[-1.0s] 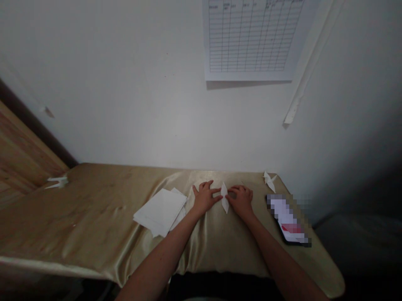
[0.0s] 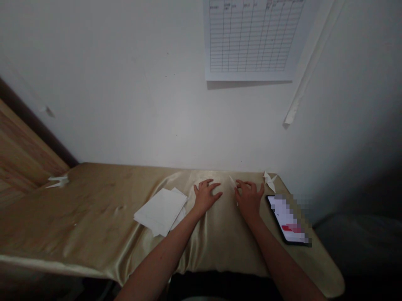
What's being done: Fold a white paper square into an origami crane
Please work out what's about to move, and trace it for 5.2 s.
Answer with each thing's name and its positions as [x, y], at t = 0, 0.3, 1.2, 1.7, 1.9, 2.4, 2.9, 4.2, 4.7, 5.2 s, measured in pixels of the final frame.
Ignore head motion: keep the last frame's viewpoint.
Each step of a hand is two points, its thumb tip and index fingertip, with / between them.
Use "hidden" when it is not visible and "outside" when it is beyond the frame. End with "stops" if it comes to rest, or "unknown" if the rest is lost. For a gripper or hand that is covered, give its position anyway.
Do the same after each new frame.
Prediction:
partly folded white origami paper: [235, 188] [230, 191] [226, 202] [226, 203] [226, 203] [226, 202] [225, 199] [225, 194] stops
left hand: [221, 194]/[220, 185] [220, 192]/[218, 184] [224, 198]/[221, 196] [223, 200]/[222, 198] [223, 203]/[222, 200] [222, 207]/[223, 203] [223, 209]/[223, 202] [223, 199]/[222, 199] stops
right hand: [237, 188]/[236, 182] [232, 192]/[230, 190] [227, 197]/[224, 197] [228, 198]/[225, 199] [231, 200]/[223, 199] [230, 202]/[225, 201] [230, 202]/[225, 202] [229, 197]/[227, 199] stops

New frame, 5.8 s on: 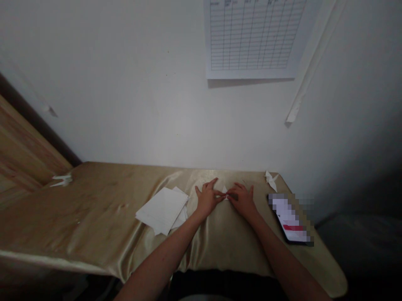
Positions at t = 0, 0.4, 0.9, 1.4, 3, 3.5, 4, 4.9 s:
left hand: [225, 198]/[225, 196] [224, 198]/[225, 194] [225, 198]/[226, 188] [224, 198]/[223, 185] [223, 197]/[225, 190] [222, 194]/[222, 192] [223, 195]/[222, 193] [226, 197]/[226, 193]
right hand: [229, 196]/[226, 195] [229, 196]/[226, 195] [228, 197]/[226, 191] [230, 197]/[229, 191] [230, 197]/[228, 190] [230, 194]/[230, 187] unknown

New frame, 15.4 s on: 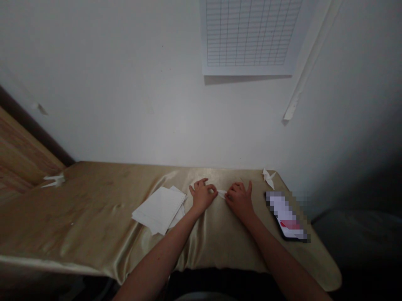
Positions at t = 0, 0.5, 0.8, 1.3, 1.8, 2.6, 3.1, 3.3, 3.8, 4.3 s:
left hand: [216, 193]/[216, 192] [216, 193]/[215, 190] [217, 196]/[218, 194] [220, 201]/[223, 197] [220, 198]/[221, 195] [221, 197]/[219, 191] [222, 198]/[219, 188] [222, 198]/[220, 188] [223, 197]/[221, 190] [223, 199]/[225, 195]

